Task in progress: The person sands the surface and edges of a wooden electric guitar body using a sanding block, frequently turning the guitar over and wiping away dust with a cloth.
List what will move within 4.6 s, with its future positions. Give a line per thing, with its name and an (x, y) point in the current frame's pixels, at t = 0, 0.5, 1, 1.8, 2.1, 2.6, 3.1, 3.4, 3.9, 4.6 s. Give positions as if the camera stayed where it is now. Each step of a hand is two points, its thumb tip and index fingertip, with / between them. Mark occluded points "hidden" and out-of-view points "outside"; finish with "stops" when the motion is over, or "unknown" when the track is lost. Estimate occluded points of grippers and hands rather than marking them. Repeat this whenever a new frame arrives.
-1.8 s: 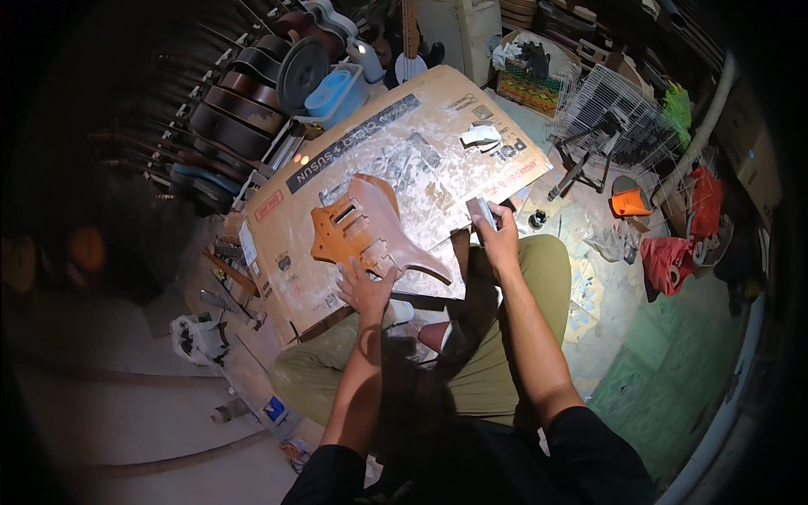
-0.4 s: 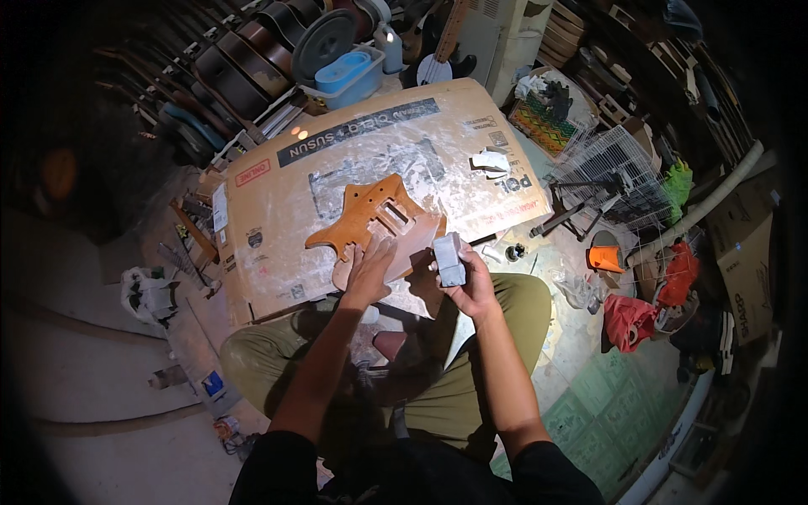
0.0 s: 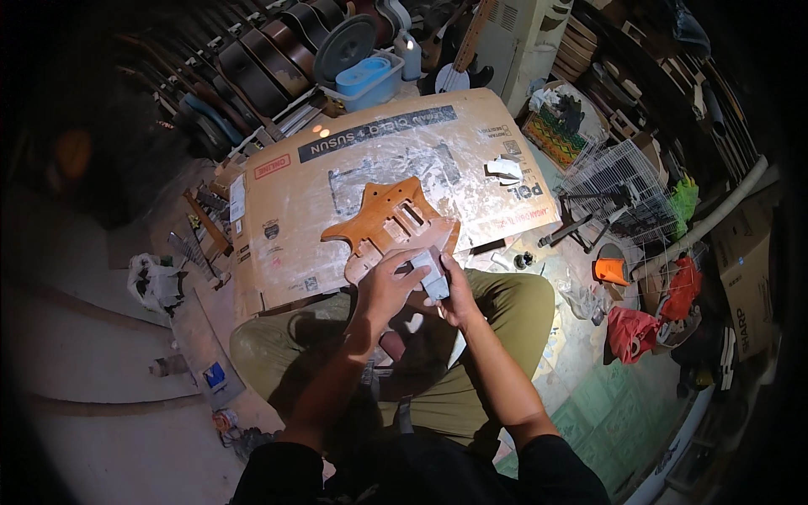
wooden electric guitar body: (391, 232) (391, 232) (391, 232) (391, 232) (391, 232) (391, 232) (391, 232) (393, 228) (408, 223) (406, 225)
sanding block with sandpaper: (429, 274) (421, 278) (413, 282) (425, 273) (429, 275) (434, 283) (435, 289) (439, 254) (445, 235) (446, 234)
left hand: (424, 272)/(418, 254) (401, 278)/(403, 259) (401, 271)/(400, 251) (409, 266)/(405, 254) (414, 270)/(413, 260) (415, 276)/(415, 271) (416, 284)/(412, 261) (395, 237)/(379, 211) (404, 233)/(381, 205) (404, 235)/(401, 215)
right hand: (444, 256)/(428, 253) (442, 250)/(416, 260) (423, 262)/(406, 260) (433, 257)/(414, 258) (437, 259)/(422, 251) (446, 266)/(426, 265) (443, 273)/(428, 268) (434, 263)/(443, 245) (440, 250)/(442, 228) (441, 244)/(442, 222)

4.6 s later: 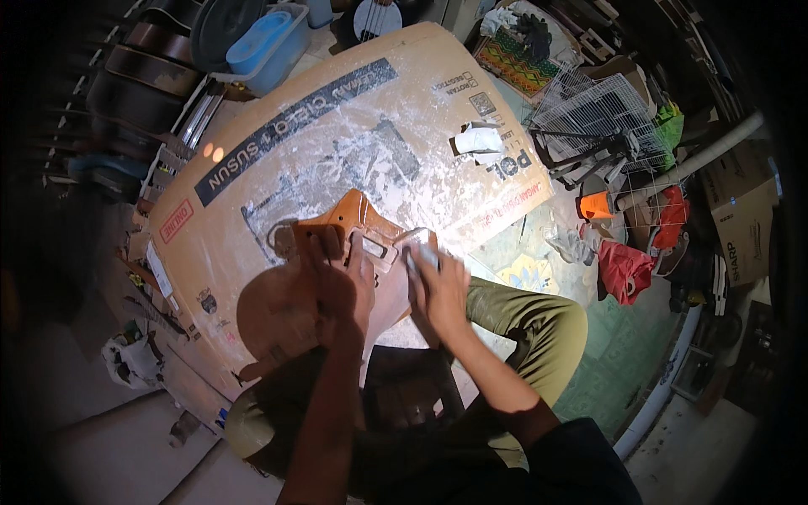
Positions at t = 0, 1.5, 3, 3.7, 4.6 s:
sanding block with sandpaper: (422, 254) (413, 277) (416, 219) (424, 209) (419, 259)
right hand: (417, 267)/(413, 240) (416, 285)/(404, 261) (413, 250)/(406, 225) (424, 237)/(420, 210) (418, 268)/(412, 246)

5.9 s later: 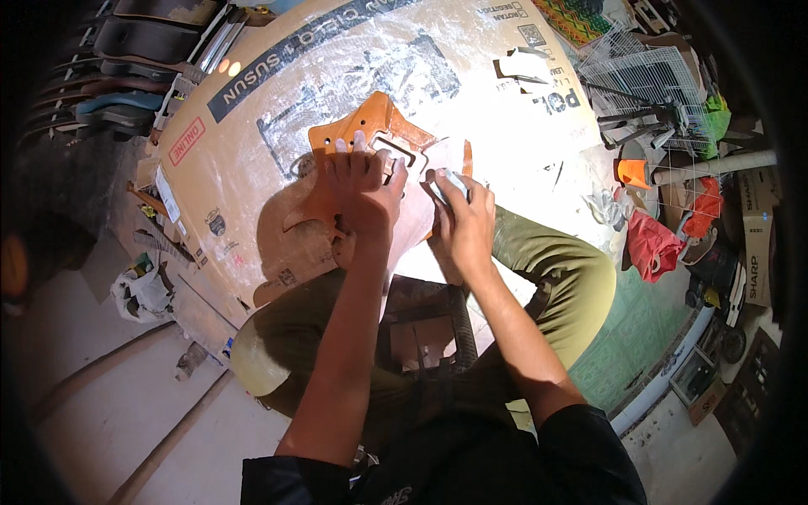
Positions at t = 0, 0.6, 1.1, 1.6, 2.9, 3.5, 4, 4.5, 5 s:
sanding block with sandpaper: (446, 186) (443, 145) (418, 190) (457, 128) (467, 130) (457, 156) (462, 141) (456, 140) (445, 174)
left hand: (397, 161)/(382, 152) (391, 156)/(382, 148) (374, 154)/(374, 151) (385, 153)/(381, 145) stops
right hand: (443, 190)/(438, 165) (445, 169)/(437, 139) (427, 199)/(411, 175) (446, 155)/(440, 127) (457, 159)/(452, 131) (455, 172)/(450, 147) (458, 157)/(458, 129) (455, 161)/(452, 133) (445, 179)/(440, 153)

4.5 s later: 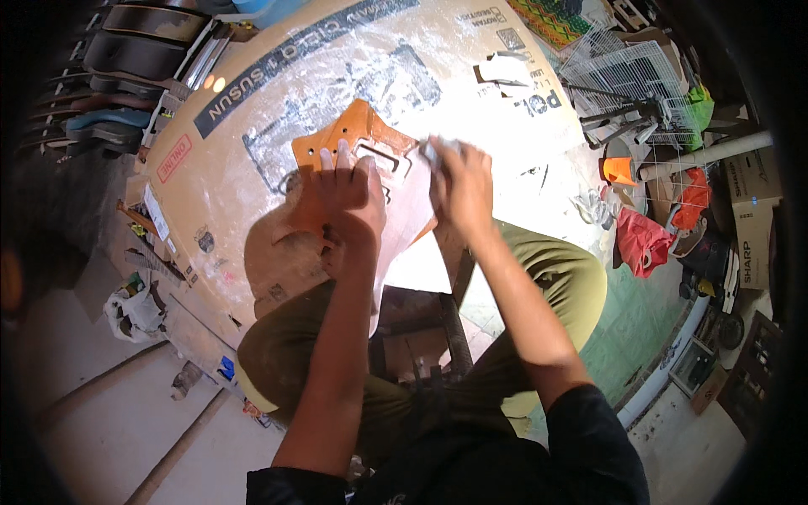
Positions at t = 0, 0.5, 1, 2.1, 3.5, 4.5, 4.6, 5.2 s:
wooden electric guitar body: (380, 189) (381, 192) (382, 185) (375, 193) (379, 178) (356, 177) (359, 176) (370, 173)
sanding block with sandpaper: (439, 151) (430, 186) (433, 139) (430, 172) (552, 105) (506, 122) (511, 122) (563, 142)
left hand: (371, 169)/(367, 161) (372, 173)/(365, 161) (375, 169)/(368, 159) (370, 171)/(365, 161) (447, 188)/(413, 142) (377, 293)/(350, 276) (379, 292)/(353, 276) (416, 286)/(408, 279)
right hand: (439, 172)/(435, 145) (430, 191)/(423, 165) (432, 165)/(428, 137) (426, 186)/(419, 161) (543, 113)/(559, 90) (495, 128)/(512, 99) (499, 130)/(516, 101) (552, 144)/(559, 130)

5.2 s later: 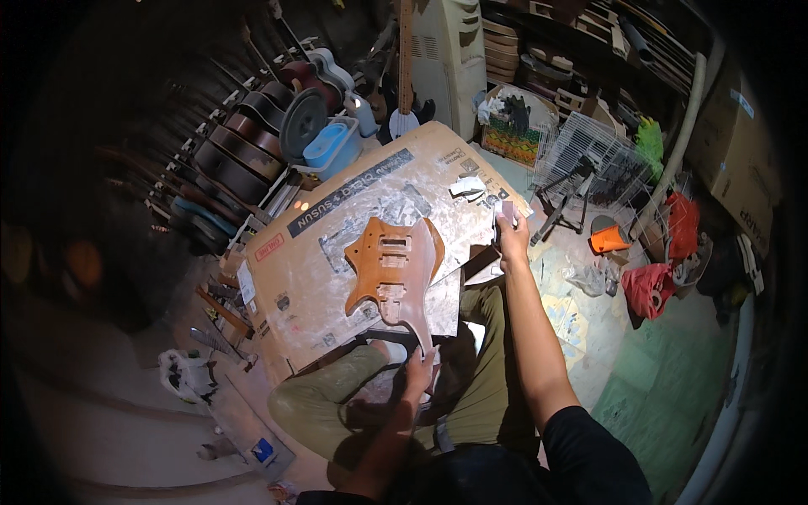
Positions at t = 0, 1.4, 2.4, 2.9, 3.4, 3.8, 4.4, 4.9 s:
wooden electric guitar body: (395, 268) (395, 290) (401, 291) hidden hidden hidden (399, 291) (398, 290)
sanding block with sandpaper: (506, 213) (436, 240) (426, 247) (430, 235) (431, 235) (432, 246) (432, 247) (428, 272)
left hand: (433, 348)/(428, 349) (415, 316)/(398, 303) (414, 304)/(382, 259) unknown
right hand: (496, 216)/(504, 209) (438, 247)/(435, 229) (432, 259)/(428, 246) (433, 249)/(427, 236) (434, 246)/(429, 234) (436, 258)/(432, 244) (436, 263)/(431, 253) (433, 282)/(427, 273)

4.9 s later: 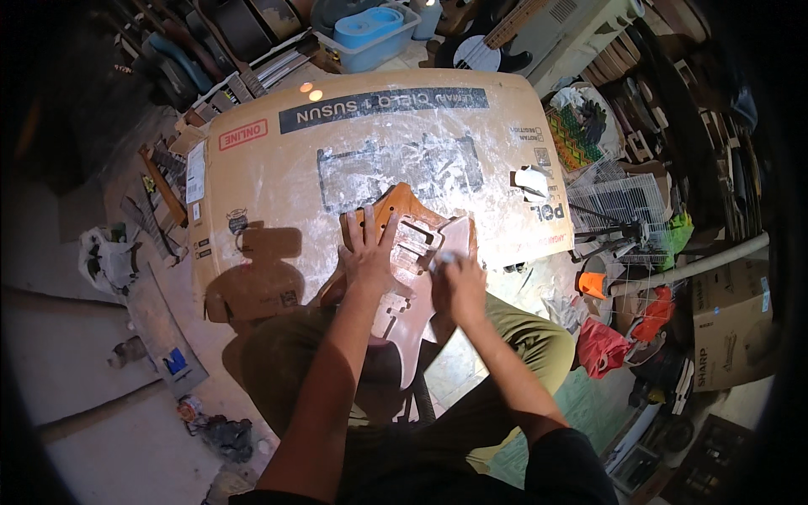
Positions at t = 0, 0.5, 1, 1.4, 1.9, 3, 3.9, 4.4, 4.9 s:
sanding block with sandpaper: (447, 259) (463, 220) (411, 301) (418, 313) (464, 252) (459, 277) (447, 275) (461, 211) (454, 229)
left hand: (405, 297)/(392, 214) (396, 302)/(394, 215) (368, 275)/(377, 213) (383, 290)/(389, 214) (385, 293)/(390, 211) (385, 295)/(390, 211) (383, 291)/(384, 208) (387, 288)/(391, 207) (386, 281)/(391, 208)
right hand: (447, 273)/(445, 258) (460, 237)/(462, 222) (409, 318)/(406, 304) (415, 333)/(411, 319) (461, 277)/(463, 258) (461, 294)/(464, 275) (447, 292)/(444, 272) (461, 228)/(465, 207) (449, 250)/(450, 230)

